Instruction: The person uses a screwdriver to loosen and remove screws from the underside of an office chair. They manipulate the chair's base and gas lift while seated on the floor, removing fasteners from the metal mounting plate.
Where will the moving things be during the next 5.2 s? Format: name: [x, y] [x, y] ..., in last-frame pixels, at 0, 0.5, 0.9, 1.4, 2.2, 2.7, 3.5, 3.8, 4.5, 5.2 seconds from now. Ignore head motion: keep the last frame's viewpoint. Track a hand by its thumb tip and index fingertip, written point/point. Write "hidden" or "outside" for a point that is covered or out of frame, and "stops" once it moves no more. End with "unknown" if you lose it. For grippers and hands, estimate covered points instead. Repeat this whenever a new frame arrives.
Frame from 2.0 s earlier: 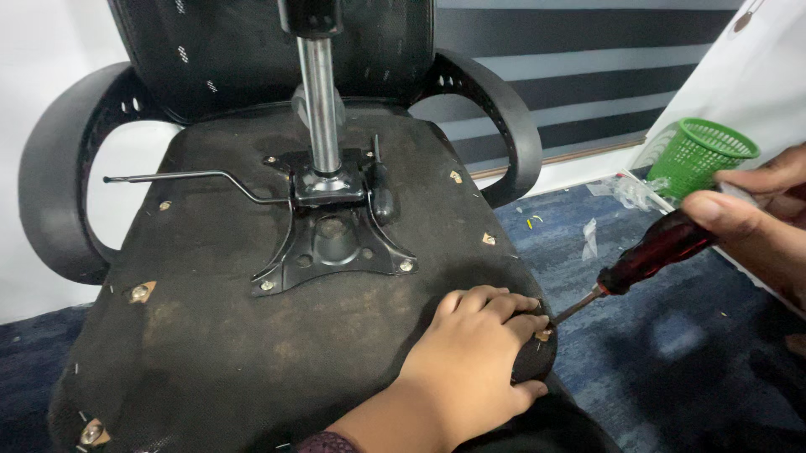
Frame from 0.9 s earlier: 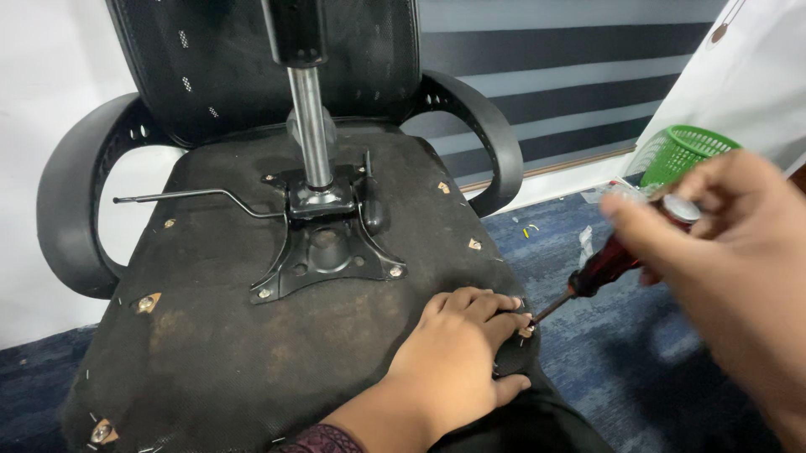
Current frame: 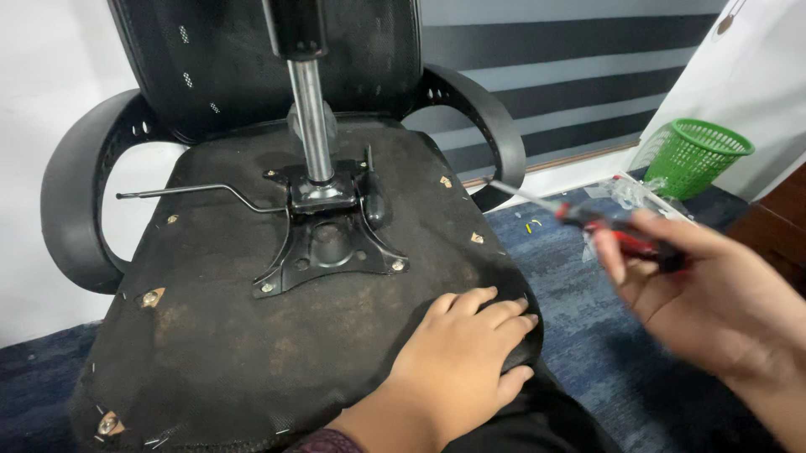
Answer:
red and black screwdriver: [598, 226] [517, 295] [511, 269] [478, 231] [403, 224] [409, 224] [406, 171] [405, 177] [451, 251] [184, 329]
black-handled screwdriver: [374, 198] [374, 198] [374, 198] [374, 198] [374, 198] [374, 198] [382, 187] [389, 193] [430, 221] [175, 323]
left hand: [526, 378]/[534, 320] [459, 412]/[463, 324] [343, 344]/[279, 254] [326, 302]/[291, 233] [327, 299]/[286, 232] [325, 299]/[285, 236] [327, 298]/[286, 235] [327, 299]/[286, 236] [328, 298]/[284, 233] [236, 273]/[247, 306]
right hand: [649, 214]/[622, 233] [550, 304]/[528, 315] [530, 284]/[512, 294] [455, 246]/[461, 259] [404, 250]/[411, 216] [408, 241]/[416, 235] [387, 216]/[391, 182] [396, 214]/[397, 191] [453, 244]/[455, 228] [210, 361]/[208, 303]

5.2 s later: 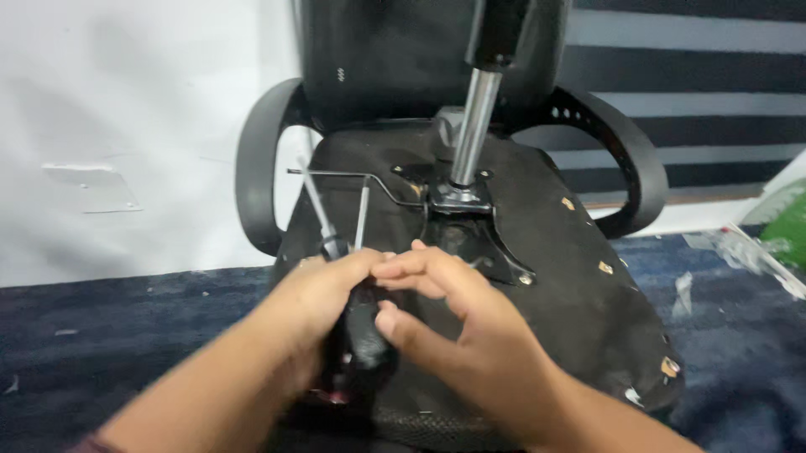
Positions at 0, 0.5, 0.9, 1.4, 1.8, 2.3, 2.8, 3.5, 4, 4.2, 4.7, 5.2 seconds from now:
red and black screwdriver: [349, 296] [219, 305] [244, 290] [243, 298] [227, 271] [228, 242] [252, 238] [281, 224] [299, 215] [309, 215] [329, 228] [300, 230]
black-handled screwdriver: [350, 289] [214, 295] [224, 306] [225, 310] [213, 281] [213, 251] [232, 247] [256, 239] [277, 226] [283, 226] [300, 237] [277, 232]
chair seat with mounting plate and gas lift: [456, 258] [456, 258] [444, 248] [437, 251] [469, 262] [470, 270] [475, 267] [473, 260] [476, 255] [483, 257] [488, 262] [480, 257]
left hand: [385, 254]/[387, 286] [263, 291]/[269, 280] [269, 308]/[266, 279] [273, 308]/[267, 284] [257, 275]/[253, 264] [263, 245]/[265, 234] [280, 246]/[291, 234] [297, 240]/[292, 235] [311, 229]/[294, 242] [317, 226]/[297, 248] [337, 239]/[315, 261] [332, 226]/[319, 253]
right hand: [386, 328]/[382, 277] [361, 227]/[379, 158] [367, 235]/[391, 203] [369, 251]/[394, 207] [375, 269]/[404, 222] [384, 281]/[406, 244] [396, 284]/[412, 249] [381, 318]/[396, 231] [368, 389]/[340, 349] [395, 391]/[357, 359] [443, 422]/[401, 391] [530, 132]/[541, 119]

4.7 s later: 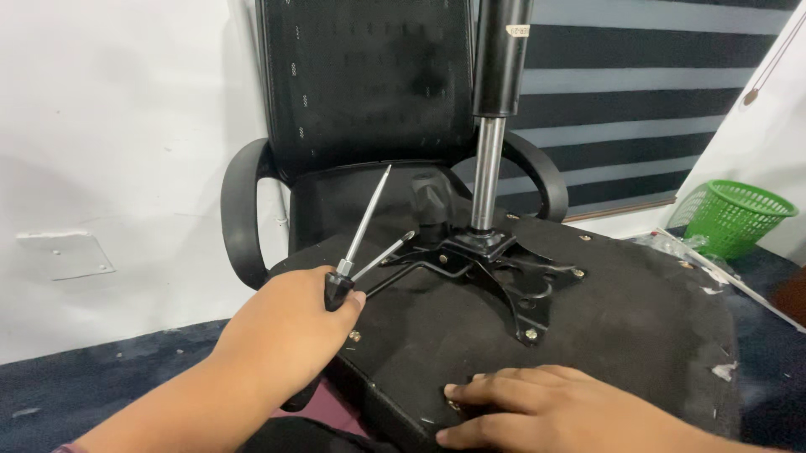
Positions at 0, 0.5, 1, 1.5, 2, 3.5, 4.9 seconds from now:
red and black screwdriver: [351, 283] [315, 288] [339, 292] [373, 308] [472, 340] [248, 349] [244, 375]
black-handled screwdriver: [334, 297] [301, 294] [323, 296] [358, 304] [443, 349] [279, 345] [281, 366]
chair seat with mounting plate and gas lift: [504, 296] [493, 292] [484, 301] [476, 305] [465, 309] [455, 311] [456, 310]
left hand: [362, 293]/[340, 318] [348, 280]/[334, 308] [355, 306]/[332, 339] [369, 334]/[346, 365] [442, 374]/[428, 384] [297, 320]/[284, 331] [305, 337]/[292, 353]
right hand: outside/[447, 436] [519, 176]/[521, 162] [453, 137]/[473, 150] [458, 132]/[472, 153] [466, 150]/[484, 154] [455, 154]/[476, 161] [474, 191]/[473, 193]

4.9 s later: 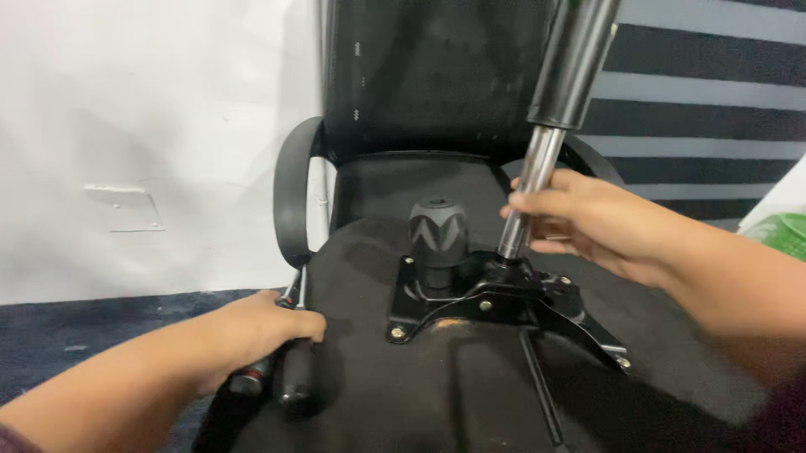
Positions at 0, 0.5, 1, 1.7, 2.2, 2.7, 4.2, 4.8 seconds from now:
red and black screwdriver: [261, 356] [258, 316] [266, 326] [239, 367] [247, 369] [284, 372] [309, 279] [298, 284]
black-handled screwdriver: [297, 352] [289, 316] [299, 327] [283, 375] [287, 388] [309, 387] [339, 278] [329, 280]
chair seat with mounting plate and gas lift: [485, 327] [488, 328] [492, 332] [488, 321] [497, 321] [493, 322] [490, 322] [503, 316]
left hand: [324, 329]/[311, 340] [316, 294]/[311, 316] [282, 351]/[315, 314] [292, 426]/[311, 396] [293, 428]/[309, 406] [323, 403]/[289, 346] [357, 257]/[348, 270] [342, 265]/[341, 271]
right hand: [524, 201]/[523, 201] [673, 332]/[732, 367] [675, 325]/[705, 383] [631, 286]/[651, 303] [625, 271]/[648, 287] [648, 353]/[629, 310] outside/[672, 396] outside/[716, 374]

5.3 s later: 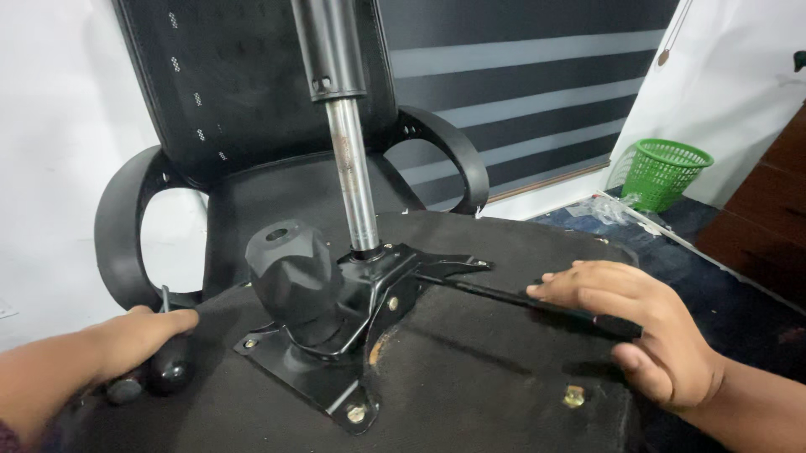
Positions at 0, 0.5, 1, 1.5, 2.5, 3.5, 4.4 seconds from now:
red and black screwdriver: [128, 380] [62, 452] [57, 418] [44, 440] outside outside outside
black-handled screwdriver: [170, 356] [115, 406] [66, 425] outside outside outside outside
left hand: [195, 315]/[162, 332] [119, 398]/[141, 377] outside/[101, 435] outside outside/[143, 443] outside outside
right hand: [610, 350]/[554, 300] [552, 269]/[550, 227] [511, 267]/[514, 248] [494, 262]/[496, 247] [503, 288]/[527, 256] [538, 316]/[559, 319] [544, 311]/[563, 310]

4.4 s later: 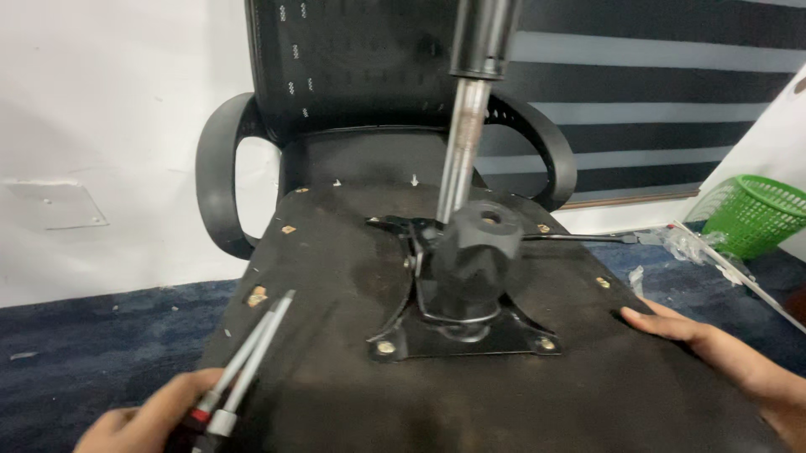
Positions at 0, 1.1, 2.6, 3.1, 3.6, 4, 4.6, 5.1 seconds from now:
red and black screwdriver: [204, 410] [224, 424] [280, 418] [296, 423] [285, 433] [223, 452] [61, 357] [116, 327]
black-handled screwdriver: [217, 434] [252, 426] outside outside outside outside [104, 404] [145, 369]
left hand: [210, 411]/[217, 381] [235, 389]/[244, 386] outside/[315, 402] outside/[331, 379] outside/[318, 382] outside/[240, 424] [145, 344]/[102, 310] [178, 297]/[132, 299]
right hand: [635, 320]/[646, 324] [675, 444]/[629, 403] outside/[596, 361] outside/[608, 346] outside/[624, 338] [643, 392]/[665, 331] [654, 348]/[658, 393] [634, 277]/[658, 278]

